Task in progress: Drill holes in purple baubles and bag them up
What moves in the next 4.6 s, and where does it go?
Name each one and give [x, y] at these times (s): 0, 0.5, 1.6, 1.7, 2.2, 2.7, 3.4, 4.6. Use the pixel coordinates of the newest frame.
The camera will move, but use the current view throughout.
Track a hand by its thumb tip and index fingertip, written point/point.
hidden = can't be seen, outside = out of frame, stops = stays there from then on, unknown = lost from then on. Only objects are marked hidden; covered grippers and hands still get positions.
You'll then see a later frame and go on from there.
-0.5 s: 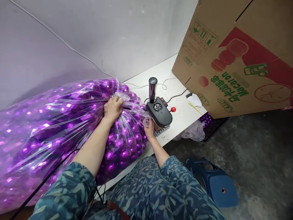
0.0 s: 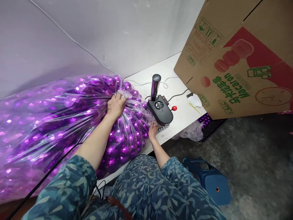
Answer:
large clear bag of purple baubles: [73, 128] [79, 125] [81, 123] [79, 123] [77, 126] [76, 133] [70, 137] [85, 131]
left hand: [124, 102]/[125, 101] [123, 105]/[128, 104] [122, 106]/[123, 109] [123, 107]/[124, 109] [126, 110]/[129, 105] [130, 132]/[130, 123] [147, 140]/[149, 132] [164, 142]/[164, 139]
right hand: [153, 122]/[152, 120] [140, 129]/[139, 121] [159, 128]/[163, 123] [161, 129]/[163, 125] [145, 132]/[148, 125] [147, 127]/[149, 122] [147, 130]/[151, 123] [169, 128]/[167, 126]

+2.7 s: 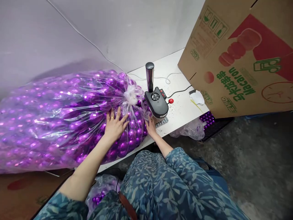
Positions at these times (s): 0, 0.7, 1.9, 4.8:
large clear bag of purple baubles: [78, 119] [73, 122] [86, 119] [86, 119]
small black drill press: [157, 103] [157, 103] [156, 103] [163, 108]
left hand: [127, 122]/[128, 114] [143, 132]/[146, 124] [161, 136]/[162, 133] [150, 125]/[149, 123]
right hand: [146, 121]/[148, 116] [146, 124]/[151, 118] [168, 124]/[166, 122] unknown

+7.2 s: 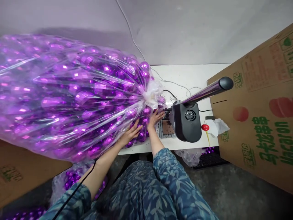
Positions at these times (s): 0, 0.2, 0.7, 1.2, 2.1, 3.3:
large clear bag of purple baubles: [80, 98] [80, 99] [80, 102] [79, 102] [81, 102] [81, 110]
left hand: [137, 132]/[143, 126] [136, 133]/[143, 127] [135, 136]/[142, 130] [131, 133]/[135, 126] [137, 129]/[140, 123] [153, 145]/[155, 139]
right hand: [153, 112]/[157, 110] [155, 116]/[159, 113] [157, 120]/[163, 115] [150, 116]/[153, 108] [161, 118]/[163, 114] [160, 127]/[166, 122]

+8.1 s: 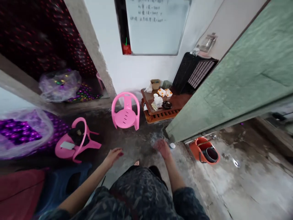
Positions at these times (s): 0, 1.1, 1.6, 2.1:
left hand: [122, 150]/[122, 150] [153, 98]/[153, 100] [160, 100]/[160, 100] [214, 146]/[214, 148]
right hand: [161, 140]/[159, 141] [160, 101]/[160, 102] [168, 116]/[167, 118] [201, 166]/[199, 170]

